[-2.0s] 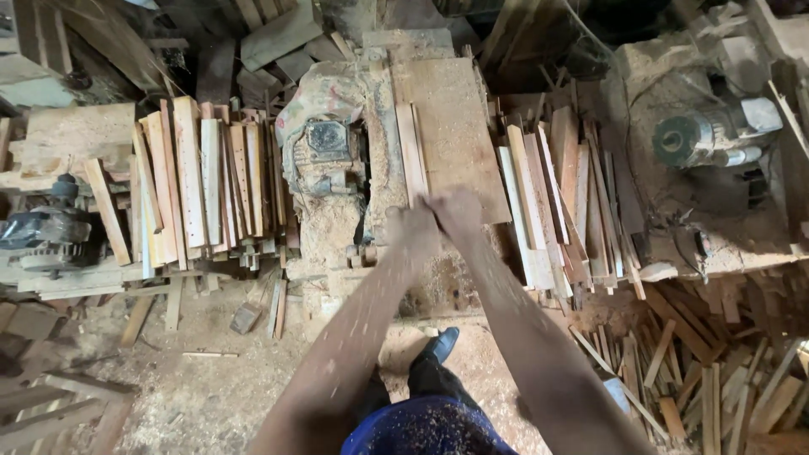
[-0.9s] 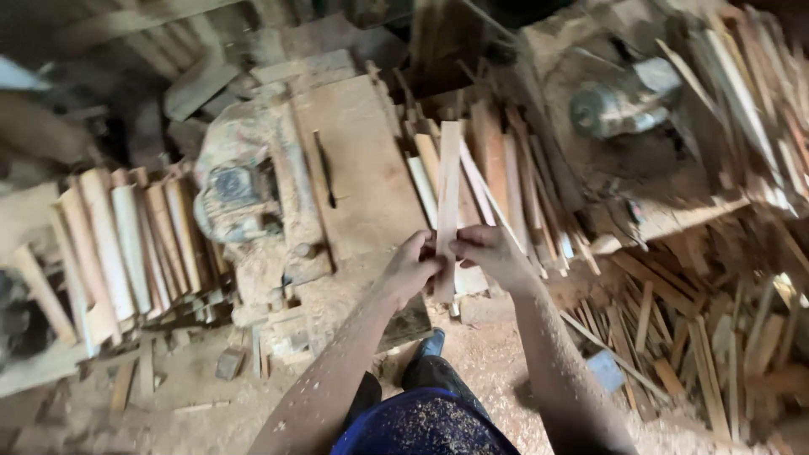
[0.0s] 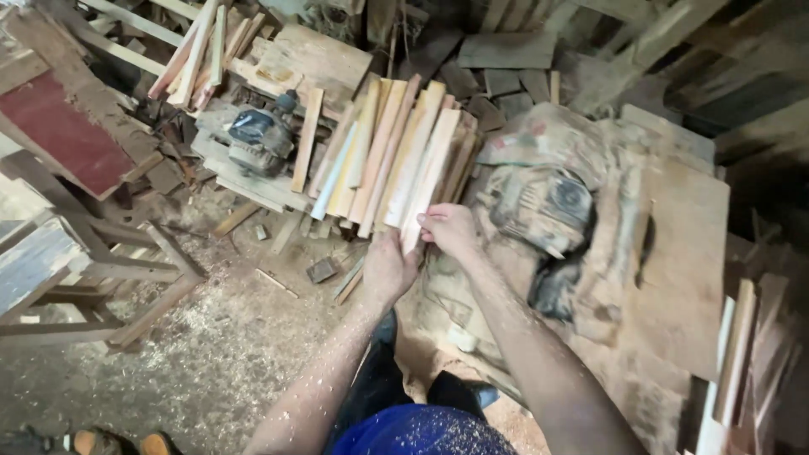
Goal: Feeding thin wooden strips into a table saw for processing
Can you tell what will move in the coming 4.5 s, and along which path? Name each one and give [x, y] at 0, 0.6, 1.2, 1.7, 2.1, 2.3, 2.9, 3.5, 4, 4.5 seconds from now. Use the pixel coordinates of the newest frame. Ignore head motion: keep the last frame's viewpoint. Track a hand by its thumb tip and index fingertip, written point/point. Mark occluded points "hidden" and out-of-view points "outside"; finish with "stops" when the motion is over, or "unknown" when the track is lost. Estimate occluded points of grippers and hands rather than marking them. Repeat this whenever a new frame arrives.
orange-sided wooden strip: [736, 350] [736, 350] [736, 350] [719, 340] [745, 335] [666, 288] [442, 191] [424, 173] hidden hidden
left hand: [416, 250]/[400, 240] [378, 206]/[371, 191] [642, 334]/[643, 312] [709, 413]/[697, 389] [712, 376]/[691, 354] [636, 335]/[636, 324] [419, 253]/[405, 230] [388, 217]/[381, 211] [562, 301]/[566, 294] [679, 397]/[675, 381]
right hand: [420, 217]/[428, 213] [404, 201]/[405, 191] [660, 330]/[669, 318] [696, 384]/[694, 377] [720, 391]/[710, 376] [637, 350]/[625, 335] [420, 220]/[423, 213] [392, 199]/[399, 185] [559, 297]/[565, 281] [701, 385]/[708, 379]

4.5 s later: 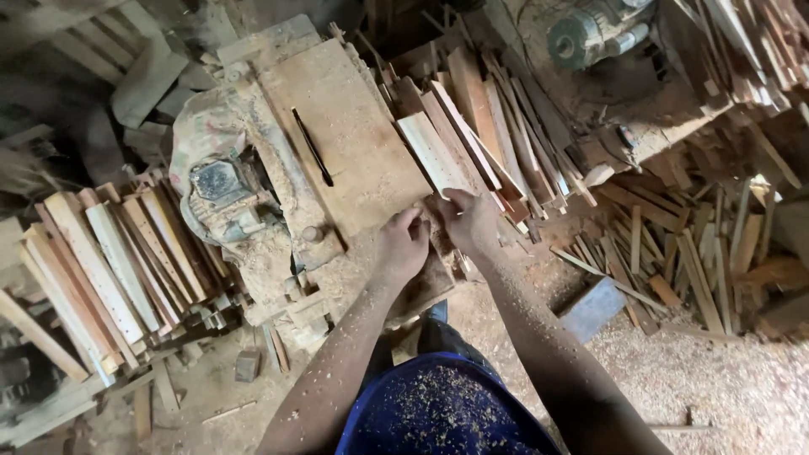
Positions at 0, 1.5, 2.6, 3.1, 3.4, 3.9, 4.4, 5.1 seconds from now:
greenish-white wooden strip: [430, 164] [367, 242] [334, 212] [332, 189] [330, 176] [322, 184] [360, 244] [344, 233]
left hand: [429, 224]/[423, 214] [422, 292]/[373, 273] [376, 291]/[347, 245] [359, 268]/[336, 222] [356, 253]/[332, 209] [376, 250]/[354, 232] [339, 270]/[350, 301] [396, 313]/[351, 268]
right hand: [432, 201]/[437, 189] [365, 236]/[363, 225] [363, 229]/[362, 222] [354, 222]/[353, 214] [360, 210]/[360, 205] [363, 221]/[358, 211] [363, 233]/[349, 224] [348, 225]/[352, 217]

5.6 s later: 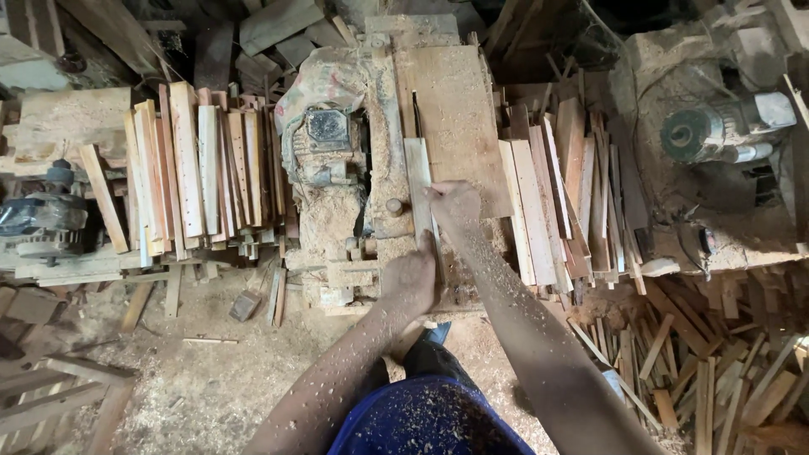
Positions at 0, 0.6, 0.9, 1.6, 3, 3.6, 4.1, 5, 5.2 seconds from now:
greenish-white wooden strip: [421, 198] [413, 162] [412, 142] [514, 196] [534, 187] [471, 140] [216, 157] [209, 167] [209, 167]
pinkish wooden strip: [532, 211] [532, 211] [532, 211] [532, 211] [558, 192] [498, 149] [250, 163] [168, 172] [168, 172]
left hand: [436, 292]/[422, 238] [421, 237]/[412, 197] [445, 214]/[423, 188] [514, 265]/[504, 249] [542, 239]/[527, 227] [461, 216]/[457, 201] [227, 223]/[210, 205] [236, 204]/[236, 189] [295, 202]/[293, 183]
right hand: [424, 191]/[427, 187] [418, 200]/[419, 196] [422, 173]/[425, 172] [529, 233]/[526, 224] [564, 258]/[553, 262] [470, 242]/[478, 246] [260, 242]/[272, 234] [247, 225]/[246, 195] [313, 215]/[311, 186]

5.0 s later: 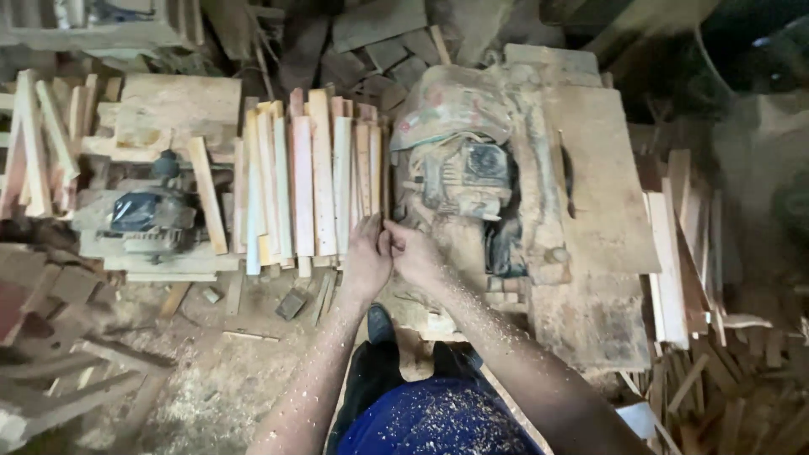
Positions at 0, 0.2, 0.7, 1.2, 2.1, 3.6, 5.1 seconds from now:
cream wooden strip with holes: [671, 259] [671, 259] [671, 259] [639, 244] [653, 259] [573, 256] [537, 194]
left hand: [385, 232]/[382, 215] [463, 243]/[455, 220] [635, 289]/[630, 262] [673, 305]/[669, 277] [672, 291]/[652, 274] [584, 365]/[575, 306] [571, 281]/[557, 237]
right hand: [379, 250]/[377, 217] [459, 251]/[459, 220] [626, 271]/[633, 248] [634, 279]/[650, 265] [656, 275]/[649, 266] [560, 249]/[560, 241] [525, 229]/[524, 227]

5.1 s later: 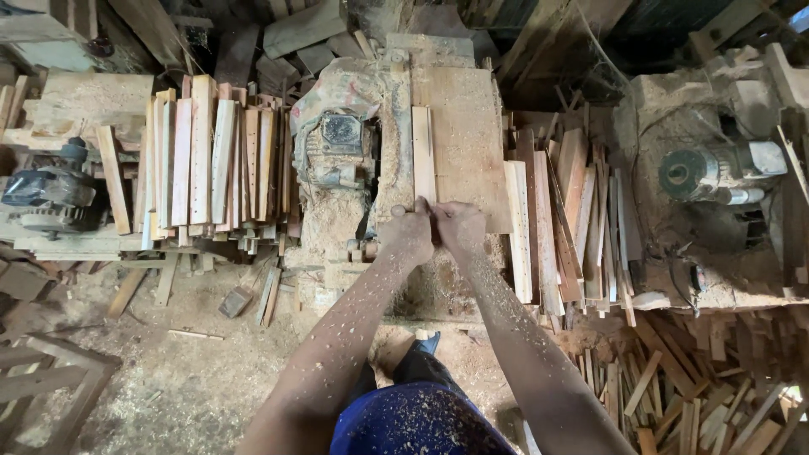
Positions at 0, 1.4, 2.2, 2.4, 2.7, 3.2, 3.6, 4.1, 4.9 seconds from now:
cream wooden strip with holes: [425, 169] [434, 242] [423, 207] [424, 190] [422, 171] [427, 242] [524, 219] [512, 204] [229, 171]
left hand: [427, 241]/[419, 200] [445, 307]/[434, 283] [430, 297]/[424, 245] [434, 275]/[425, 227] [429, 240]/[419, 204] [444, 317]/[435, 305] [503, 278]/[505, 261] [491, 265]/[490, 246] [240, 244]/[223, 240]
right hand: [436, 213]/[436, 211] [436, 232]/[436, 227] [432, 230]/[428, 230] [428, 234]/[430, 232] [427, 210]/[426, 208] [438, 291]/[442, 282] [533, 247]/[536, 237] [502, 251]/[501, 246] [243, 204]/[253, 201]

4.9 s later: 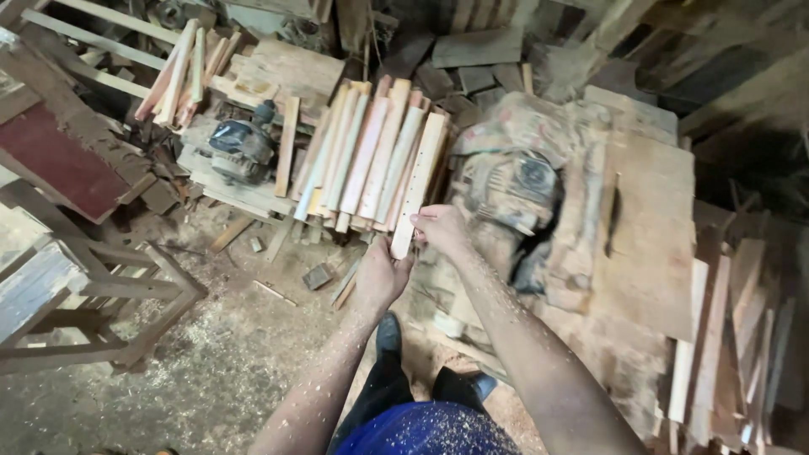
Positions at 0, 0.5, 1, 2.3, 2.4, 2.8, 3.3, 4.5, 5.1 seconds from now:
cream wooden strip with holes: [418, 185] [382, 143] stops
yellowish wooden strip with holes: [686, 339] [686, 339] [686, 339] [707, 333] [704, 314] [648, 331] [589, 307] [601, 280] [588, 247]
left hand: [412, 258]/[394, 248] [378, 220]/[358, 200] [486, 263]/[484, 248] [717, 370]/[719, 349] [755, 378]/[774, 352] [649, 364]/[628, 359] [626, 399]/[595, 355] [579, 375]/[587, 316] [580, 331]/[586, 282]
right hand: [414, 217]/[419, 214] [376, 191]/[379, 180] [485, 253]/[485, 238] [684, 366]/[695, 353] [708, 368]/[727, 350] [667, 316]/[671, 325] [562, 302]/[562, 297] [592, 311]/[587, 305] [559, 278]/[559, 275]

